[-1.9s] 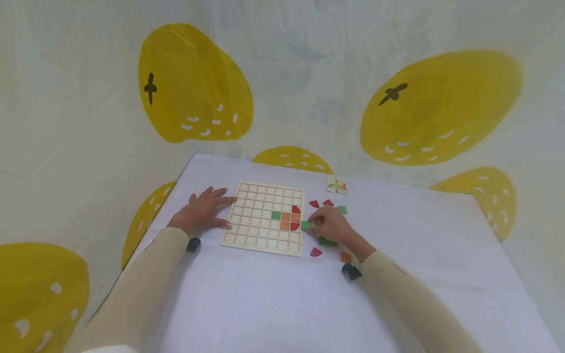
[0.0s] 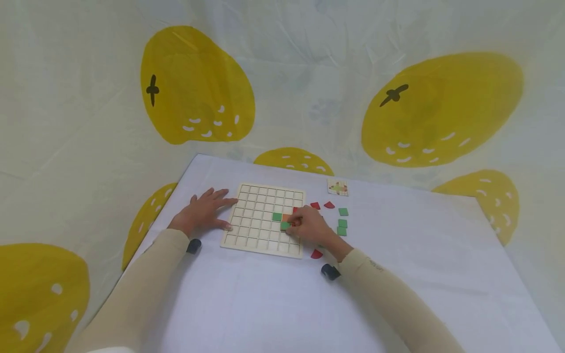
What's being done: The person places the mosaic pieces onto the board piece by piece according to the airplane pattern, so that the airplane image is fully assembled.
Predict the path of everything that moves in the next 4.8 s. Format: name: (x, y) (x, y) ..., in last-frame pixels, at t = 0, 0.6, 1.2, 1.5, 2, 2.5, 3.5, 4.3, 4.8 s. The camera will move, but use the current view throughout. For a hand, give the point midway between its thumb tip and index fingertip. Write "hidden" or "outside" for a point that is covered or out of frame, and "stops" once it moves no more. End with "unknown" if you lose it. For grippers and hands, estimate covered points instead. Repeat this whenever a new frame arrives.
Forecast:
right hand: (291, 228) (287, 227) (284, 228) (283, 228) (281, 228) (281, 227) (281, 227) (295, 228) (316, 233)

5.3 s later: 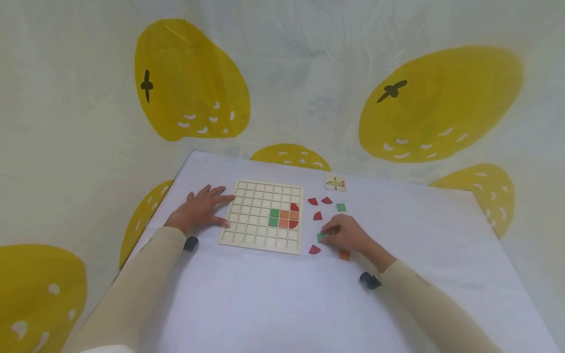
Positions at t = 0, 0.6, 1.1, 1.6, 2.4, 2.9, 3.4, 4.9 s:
green square mosaic tile: (321, 238) (321, 238) (317, 236) (309, 233) (298, 230) (292, 226) (286, 223) (275, 218)
right hand: (326, 236) (328, 239) (325, 238) (317, 234) (305, 231) (299, 228) (292, 225) (282, 220)

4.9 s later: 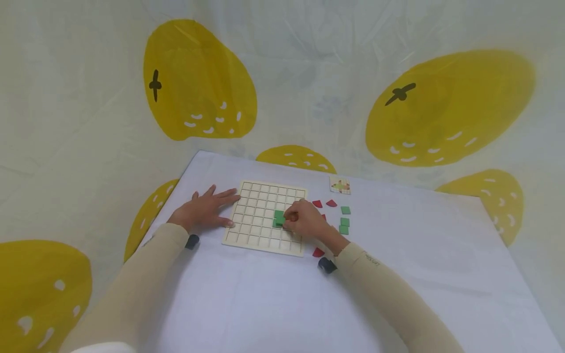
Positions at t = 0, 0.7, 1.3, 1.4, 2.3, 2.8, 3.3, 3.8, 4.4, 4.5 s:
green square mosaic tile: (280, 220) (277, 218) (274, 216) (273, 216) (269, 213) stops
right hand: (287, 222) (284, 220) (280, 218) (280, 218) (276, 215) (276, 215) (285, 214) (316, 224) (342, 236) (342, 239)

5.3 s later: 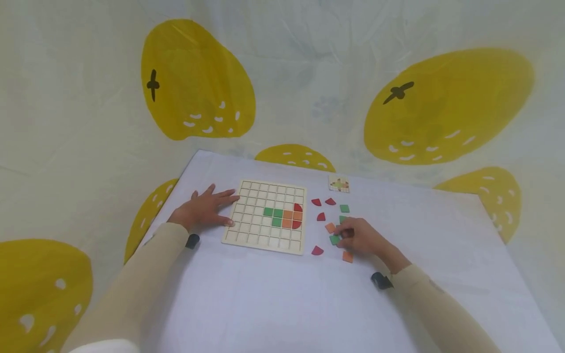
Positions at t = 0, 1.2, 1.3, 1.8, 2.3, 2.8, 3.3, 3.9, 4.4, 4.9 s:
green square mosaic tile: (335, 239) (312, 228) (308, 228) (298, 226) (287, 224) (283, 222) (278, 222) (270, 219) (267, 216) (264, 214)
right hand: (340, 240) (316, 229) (313, 229) (302, 228) (291, 226) (288, 224) (283, 223) (274, 221) (271, 219) (269, 216)

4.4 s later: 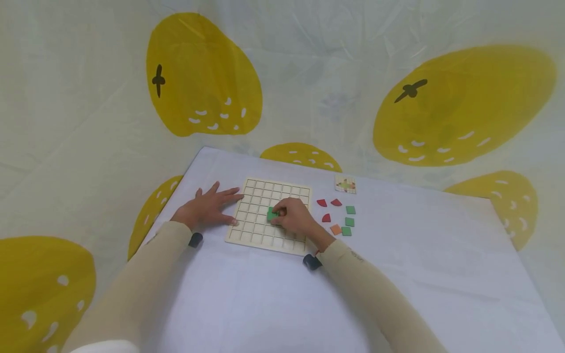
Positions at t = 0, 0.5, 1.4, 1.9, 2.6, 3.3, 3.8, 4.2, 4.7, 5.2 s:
green square mosaic tile: (272, 216) (269, 214) (263, 209) stops
right hand: (276, 219) (274, 216) (268, 211) (267, 210) (269, 209) (295, 209) (312, 214) (335, 222) (354, 228) (355, 230)

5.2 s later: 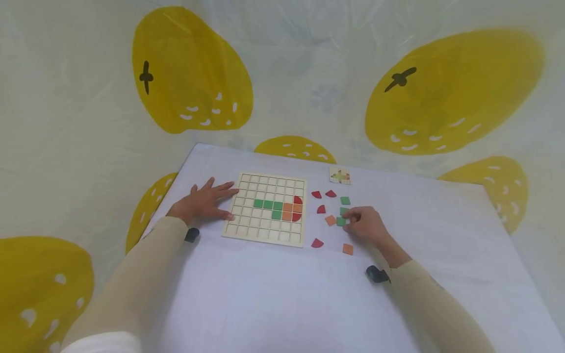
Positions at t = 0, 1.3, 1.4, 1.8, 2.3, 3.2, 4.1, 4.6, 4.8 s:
green square mosaic tile: (341, 222) (324, 218) (321, 218) (311, 218) (299, 217) (283, 217) (275, 217) (272, 217) (270, 216)
right hand: (349, 222) (331, 219) (329, 219) (318, 219) (305, 218) (290, 219) (281, 220) (277, 219) (276, 218)

